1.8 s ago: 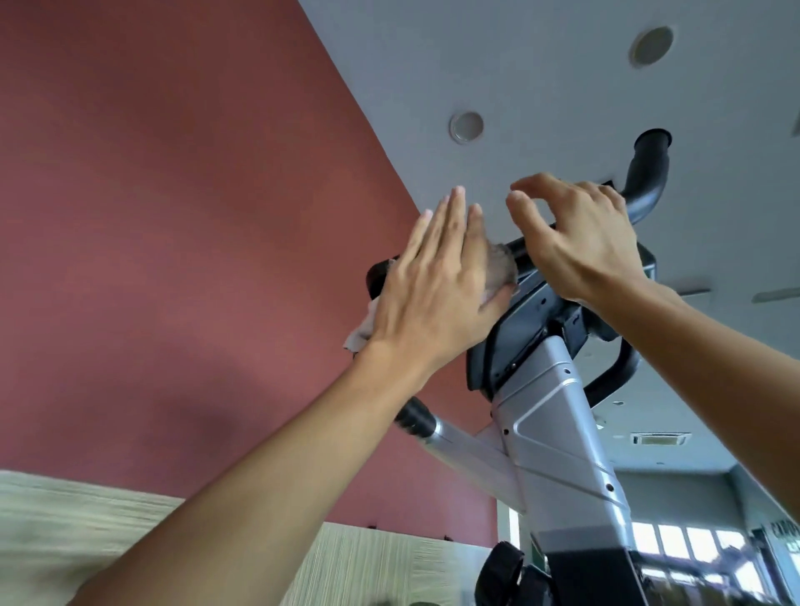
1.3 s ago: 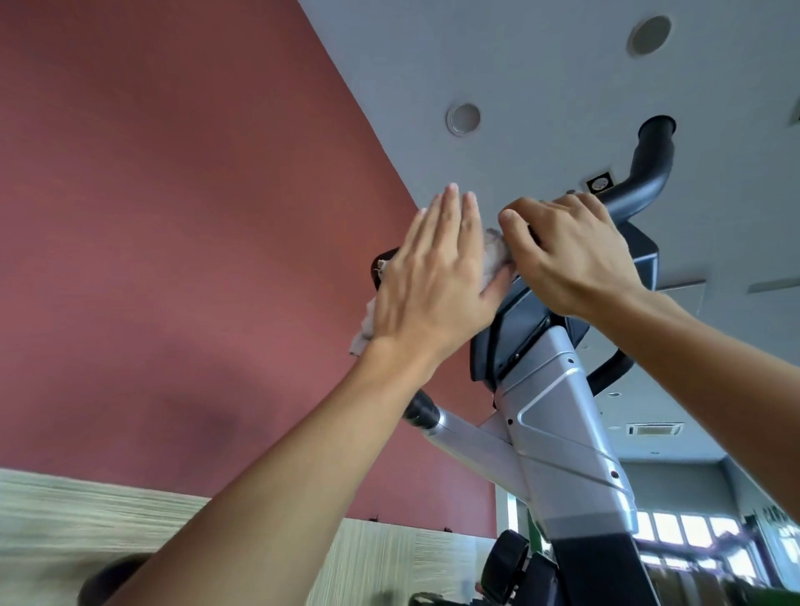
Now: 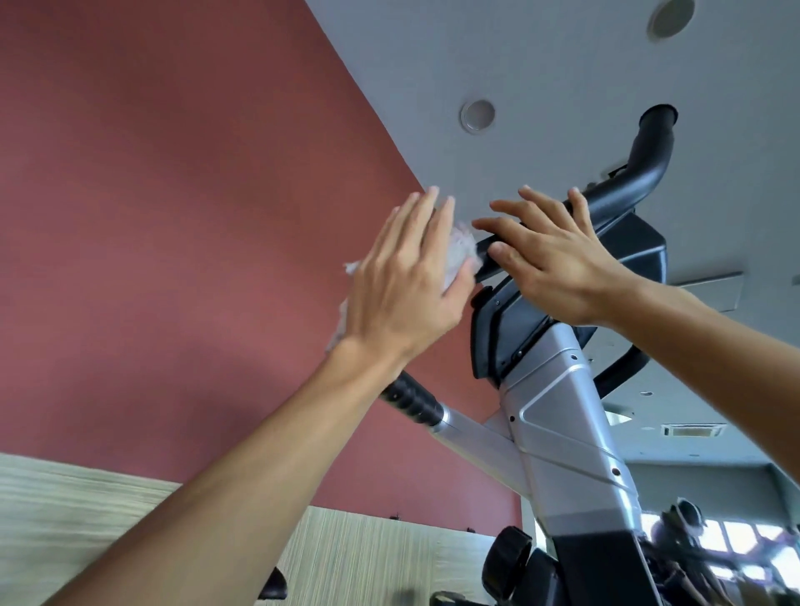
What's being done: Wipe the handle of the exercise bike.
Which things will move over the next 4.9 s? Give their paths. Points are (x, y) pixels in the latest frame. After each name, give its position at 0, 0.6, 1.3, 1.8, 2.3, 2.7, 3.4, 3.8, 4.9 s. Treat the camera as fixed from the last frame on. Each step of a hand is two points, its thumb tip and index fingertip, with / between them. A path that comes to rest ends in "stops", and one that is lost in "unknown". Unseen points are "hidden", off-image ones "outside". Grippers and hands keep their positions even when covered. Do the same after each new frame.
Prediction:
white cleaning wipe: (419, 269) (430, 266) (436, 276) (454, 267) (481, 252) (531, 189) (600, 184) (593, 195) (564, 229)
left hand: (463, 255)/(437, 199) (497, 251)/(471, 193) (502, 264)/(485, 213) (504, 258)/(487, 238) (502, 253)/(485, 227) (557, 173)/(532, 199) (617, 152)/(587, 195) (621, 155)/(597, 210) (579, 196)/(565, 245)
right hand: (502, 238)/(479, 218) (547, 256)/(518, 202) (546, 255)/(529, 194) (526, 276)/(532, 237) (556, 272)/(525, 241) (617, 174)/(572, 173) (673, 129)/(639, 136) (672, 131)/(630, 158) (633, 165)/(607, 184)

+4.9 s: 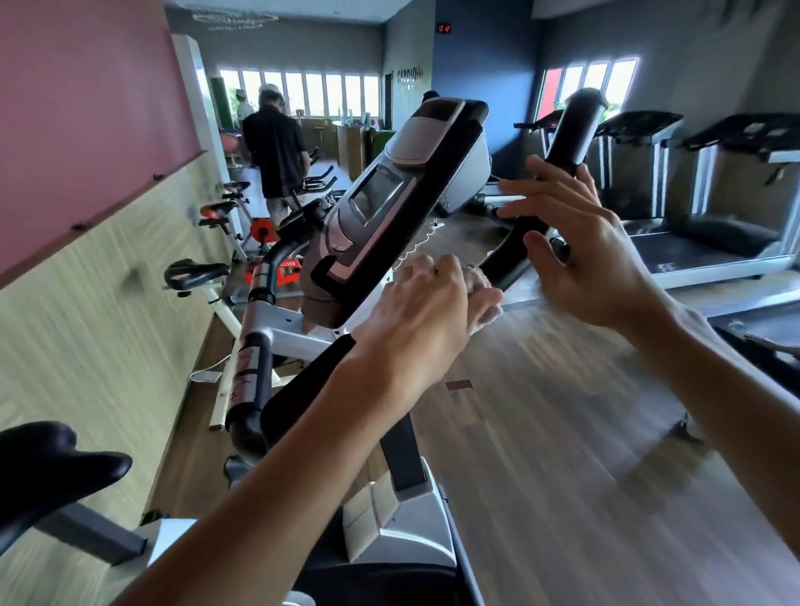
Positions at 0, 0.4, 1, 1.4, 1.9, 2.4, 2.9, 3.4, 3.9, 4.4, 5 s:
white cleaning wipe: (456, 294) (462, 292) (467, 283) (472, 284) (426, 258) (381, 321) (341, 356) (323, 369) (324, 368) (303, 387) (250, 450)
left hand: (489, 289)/(444, 285) (485, 294)/(440, 294) (514, 268)/(472, 265) (522, 270)/(476, 253) (465, 219)/(438, 238) (394, 321)/(380, 278) (413, 319)/(398, 288) (415, 340)/(391, 289) (390, 325)/(364, 312) (309, 372)/(307, 351) (251, 425)/(267, 391)
right hand: (537, 236)/(504, 215) (545, 236)/(507, 215) (563, 242)/(512, 204) (575, 253)/(520, 204) (537, 270)/(517, 210) (444, 277)/(464, 241) (418, 300)/(460, 251) (426, 302)/(452, 255) (423, 304)/(452, 262) (429, 303)/(446, 263) (299, 345)/(323, 321)

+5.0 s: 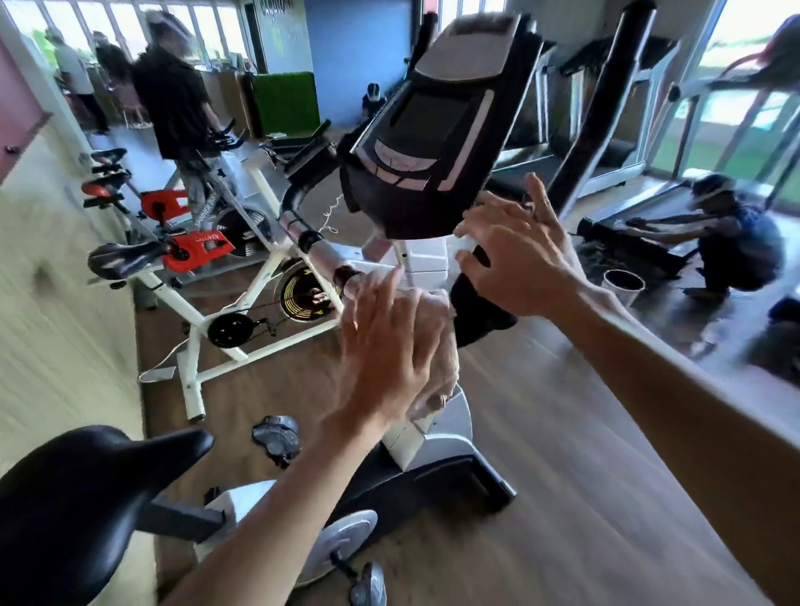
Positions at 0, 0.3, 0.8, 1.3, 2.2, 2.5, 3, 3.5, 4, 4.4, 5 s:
white cleaning wipe: (425, 344) (420, 336) (410, 330) (404, 329) (382, 315) (384, 317) (347, 285) (340, 283) (338, 280) (358, 295) (339, 280)
left hand: (430, 320)/(414, 298) (448, 308)/(440, 311) (443, 310)/(440, 302) (439, 308)/(435, 308) (405, 306)/(415, 302) (422, 315)/(430, 314) (378, 276)/(384, 285) (370, 260)/(378, 275) (368, 274)/(375, 283) (396, 300)/(403, 303) (378, 283)/(386, 291)
right hand: (457, 244)/(457, 226) (453, 254)/(458, 233) (452, 253)/(459, 241) (454, 256)/(464, 247) (448, 271)/(468, 245) (453, 271)/(470, 253) (415, 297)/(431, 281) (377, 288)/(410, 296) (398, 288)/(426, 267) (451, 277)/(480, 233) (451, 287)/(477, 237)

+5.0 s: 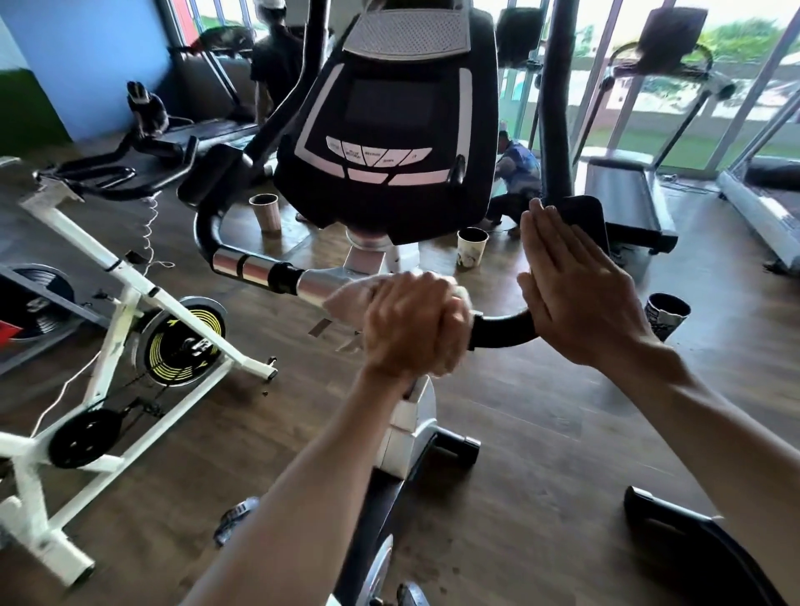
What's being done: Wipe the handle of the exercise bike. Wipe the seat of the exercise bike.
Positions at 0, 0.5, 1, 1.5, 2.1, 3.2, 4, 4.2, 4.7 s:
white cleaning wipe: (381, 306) (400, 321) (413, 326) (352, 312) (365, 389) outside outside outside outside
left hand: (444, 292)/(441, 298) (499, 300)/(490, 308) (521, 300)/(502, 310) (433, 300)/(416, 288) (427, 380)/(387, 333) outside outside outside outside
right hand: (530, 270)/(535, 214) (544, 273)/(533, 221) (546, 276)/(534, 225) (536, 288)/(532, 224) (408, 364)/(394, 378) outside outside outside outside

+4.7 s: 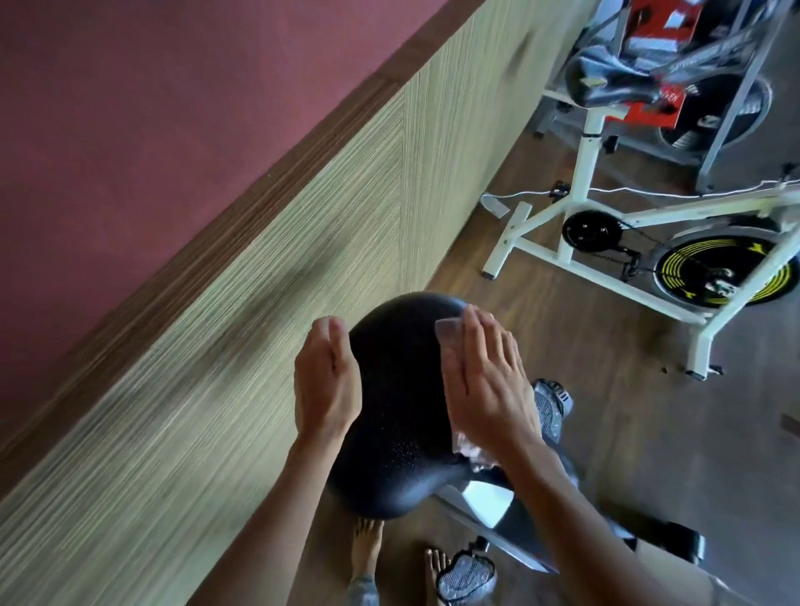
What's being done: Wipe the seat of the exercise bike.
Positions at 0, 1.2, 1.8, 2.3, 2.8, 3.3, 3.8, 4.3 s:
white cleaning wipe: (465, 387) (379, 368) (371, 388) (364, 479) (394, 455) (480, 460) (443, 429) (460, 407)
left hand: (330, 320)/(347, 324) (239, 362)/(275, 340) (233, 403)/(269, 415) (337, 438)/(326, 386) (382, 423)/(356, 371) (476, 437)/(460, 368) (378, 395)/(377, 352) (400, 388)/(387, 346)
right hand: (454, 344)/(470, 308) (306, 347)/(324, 359) (296, 359)/(303, 357) (391, 422)/(397, 364) (474, 414)/(479, 367) (508, 414)/(501, 369) (410, 440)/(420, 381) (438, 415)/(458, 362)

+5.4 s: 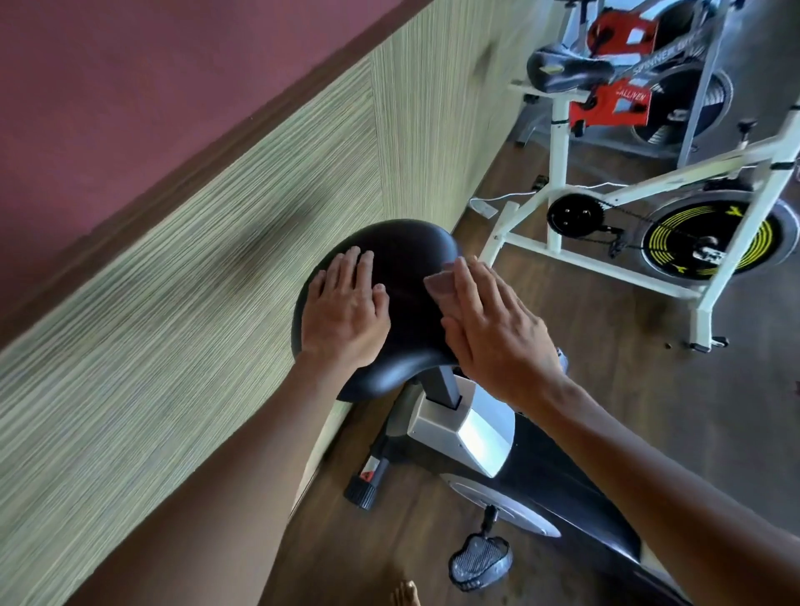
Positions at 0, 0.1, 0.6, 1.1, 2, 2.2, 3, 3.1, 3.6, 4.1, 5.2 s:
white cleaning wipe: (456, 300) (466, 300) (451, 260) (459, 271) (455, 298) (456, 309) (395, 304) (402, 311) (456, 326) (480, 337) (339, 375)
left hand: (376, 285)/(365, 251) (385, 273)/(368, 260) (412, 231)/(394, 207) (409, 232)/(394, 207) (377, 213)/(397, 214) (313, 265)/(339, 261) (413, 291)/(368, 264) (422, 304)/(376, 275) (489, 320)/(447, 287) (514, 348)/(469, 290) (323, 334)/(315, 288)
right hand: (453, 314)/(464, 264) (465, 318)/(478, 267) (433, 240)/(453, 207) (453, 283)/(462, 231) (442, 316)/(446, 265) (429, 319)/(436, 271) (468, 282)/(447, 272) (475, 277)/(450, 269) (517, 262)/(487, 270) (519, 288)/(491, 287) (391, 290)/(406, 255)

